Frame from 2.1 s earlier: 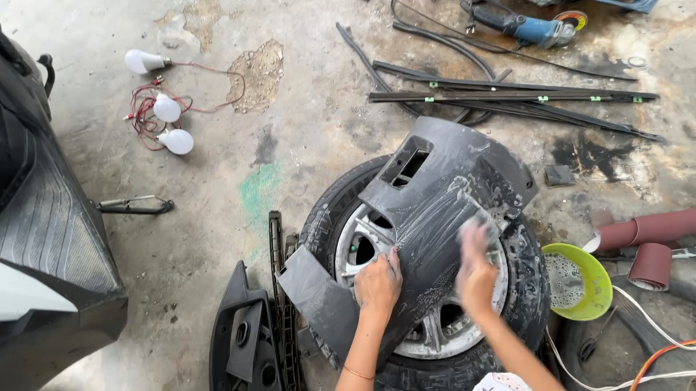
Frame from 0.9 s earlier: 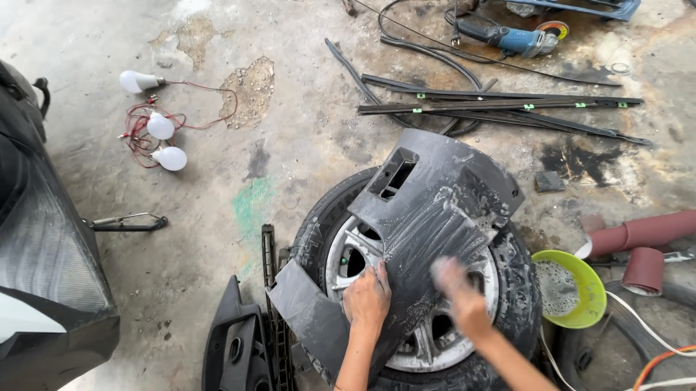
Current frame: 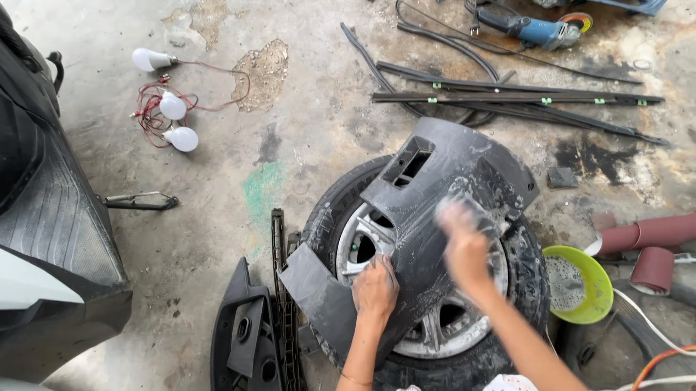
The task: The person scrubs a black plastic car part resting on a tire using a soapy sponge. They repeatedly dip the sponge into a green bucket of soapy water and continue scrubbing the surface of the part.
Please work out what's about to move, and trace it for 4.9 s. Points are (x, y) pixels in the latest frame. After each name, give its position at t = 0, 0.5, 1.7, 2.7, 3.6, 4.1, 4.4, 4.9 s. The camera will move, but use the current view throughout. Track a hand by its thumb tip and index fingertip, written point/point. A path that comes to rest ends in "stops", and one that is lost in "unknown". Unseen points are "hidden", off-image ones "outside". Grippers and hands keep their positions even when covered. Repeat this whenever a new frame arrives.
small gray scrubbing sponge: (449, 210) (406, 241) (453, 198) (442, 262) (485, 233) (427, 280) (408, 263) (415, 218)
left hand: (386, 258)/(385, 265) (383, 264)/(382, 269) (379, 267)/(378, 269) (383, 272)/(381, 267) (386, 268)/(381, 271) (384, 268)/(382, 266) (377, 276)/(381, 260) (373, 271)/(369, 262)
right hand: (457, 217)/(440, 223) (422, 248)/(391, 240) (464, 223)/(444, 200) (449, 271)/(442, 288) (487, 249)/(469, 244) (447, 296)/(420, 286) (425, 274)/(401, 265) (433, 228)/(405, 219)

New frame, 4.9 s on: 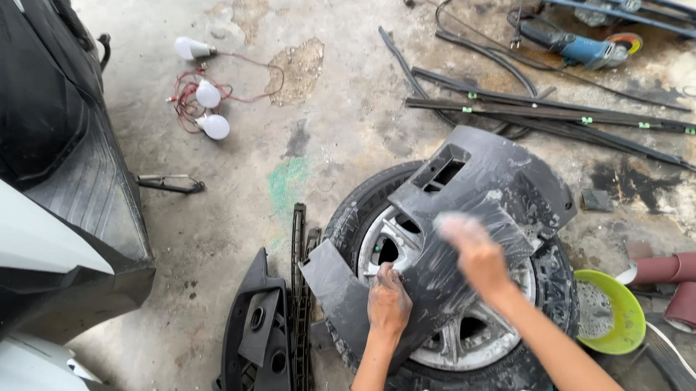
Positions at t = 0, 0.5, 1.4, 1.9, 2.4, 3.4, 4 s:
black plastic car panel: (451, 231) (454, 231) (473, 226) (475, 231) (475, 230) (476, 228) (482, 236)
small gray scrubbing sponge: (448, 225) (495, 200) (540, 185) (540, 193) (540, 191) (468, 231) (494, 247)
left hand: (396, 274)/(392, 265) (414, 262)/(408, 272) (529, 229)/(524, 199) (491, 285)/(490, 251) (515, 253)/(514, 220) (402, 289)/(398, 267) (465, 255)/(465, 225)
right hand: (466, 238)/(438, 225) (503, 224)/(492, 201) (541, 196)/(542, 188) (543, 202)/(546, 194) (544, 204)/(544, 195) (471, 250)/(463, 220) (501, 264)/(490, 239)

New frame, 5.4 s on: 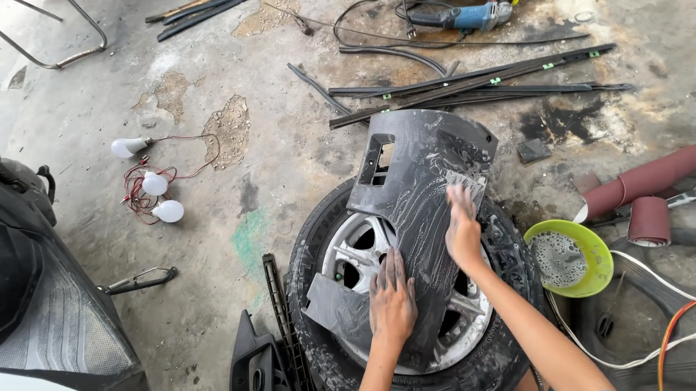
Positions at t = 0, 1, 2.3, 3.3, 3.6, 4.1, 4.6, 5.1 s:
small gray scrubbing sponge: (460, 192) (439, 264) (414, 291) (401, 282) (432, 284) (427, 330) (448, 198) (395, 250)
left hand: (412, 280)/(397, 251) (398, 269)/(388, 283) (397, 244)/(403, 260) (340, 276)/(329, 261) (380, 279)/(377, 280) (409, 238)/(406, 249) (408, 276)/(390, 254) (395, 339)/(390, 313)
right hand: (458, 220)/(452, 185) (439, 280)/(432, 255) (420, 308)/(405, 295) (404, 294)/(391, 291) (443, 306)/(428, 282) (440, 342)/(421, 337) (444, 212)/(440, 210) (393, 263)/(385, 249)

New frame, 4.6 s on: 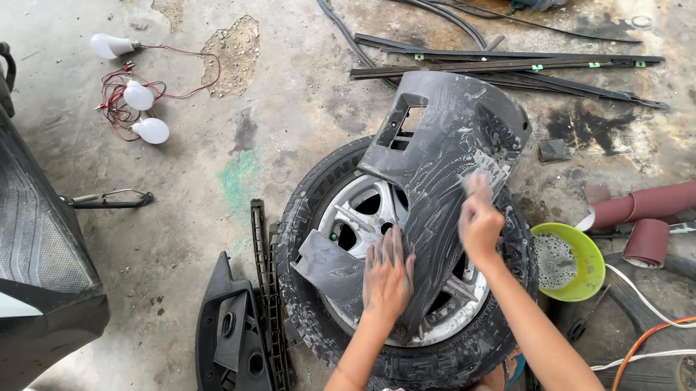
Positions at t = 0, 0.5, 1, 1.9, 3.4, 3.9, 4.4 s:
black plastic car panel: (432, 199) (431, 200) (422, 209) (415, 228) (412, 234) stops
small gray scrubbing sponge: (475, 181) (410, 225) (393, 254) (465, 214) (396, 243) (446, 210) (488, 209)
left hand: (412, 254)/(396, 228) (386, 315)/(386, 288) (383, 307)/(377, 278) (399, 226)/(384, 243) (373, 277)/(369, 254) (414, 275)/(403, 244) (442, 241)/(441, 212)
right hand: (467, 195)/(462, 193) (405, 238)/(398, 222) (401, 271)/(383, 265) (454, 213)/(454, 221) (416, 260)/(385, 236) (451, 218)/(435, 200) (491, 224)/(482, 214)

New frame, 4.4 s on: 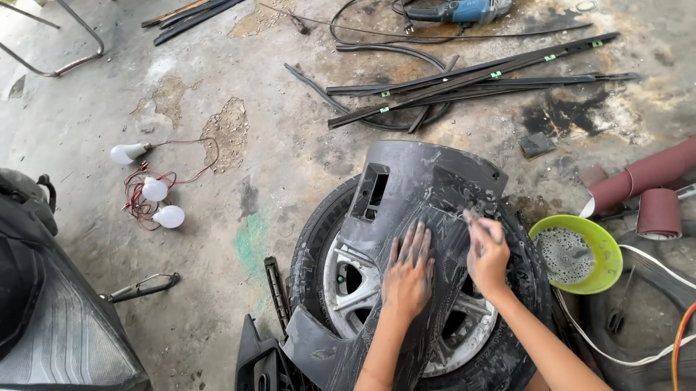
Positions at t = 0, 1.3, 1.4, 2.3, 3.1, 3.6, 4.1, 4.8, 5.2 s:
black plastic car panel: (405, 261) (403, 251) (403, 252) (409, 248) (402, 246) stops
small gray scrubbing sponge: (471, 218) (504, 260) (504, 261) (456, 261) (440, 216) (438, 244) (437, 215) (421, 240) (433, 199)
left hand: (434, 259)/(428, 231) (466, 305)/(469, 269) (483, 285)/(482, 248) (429, 282)/(412, 252) (419, 258)/(394, 234) (420, 258)/(393, 233) (421, 257)/(395, 231) (412, 257)/(393, 234) (415, 253)/(393, 230)
right hand: (477, 232)/(467, 225) (511, 265)/(519, 256) (512, 265)/(519, 257) (458, 275)/(453, 253) (449, 232)/(434, 213) (444, 260)/(435, 246) (444, 234)/(431, 218) (433, 258)/(419, 239) (434, 208)/(429, 204)

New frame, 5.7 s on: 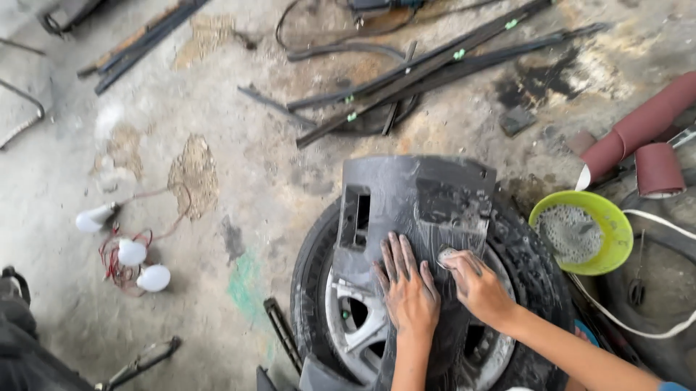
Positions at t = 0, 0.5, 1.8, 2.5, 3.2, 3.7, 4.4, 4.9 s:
small gray scrubbing sponge: (448, 258) (456, 257) (485, 247) (469, 223) (435, 258) (426, 220) (535, 215) (540, 231)
left hand: (424, 263)/(401, 237) (435, 246)/(420, 216) (435, 249)/(422, 219) (426, 252)/(415, 222) (400, 272)/(403, 236) (399, 277)/(393, 235) (427, 255)/(418, 233) (536, 252)/(537, 224)
right hand: (452, 272)/(444, 263) (466, 281)/(449, 257) (488, 259)/(488, 266) (471, 233)/(467, 230) (440, 280)/(430, 254) (440, 246)/(416, 221) (536, 205)/(537, 197) (545, 226)/(546, 218)

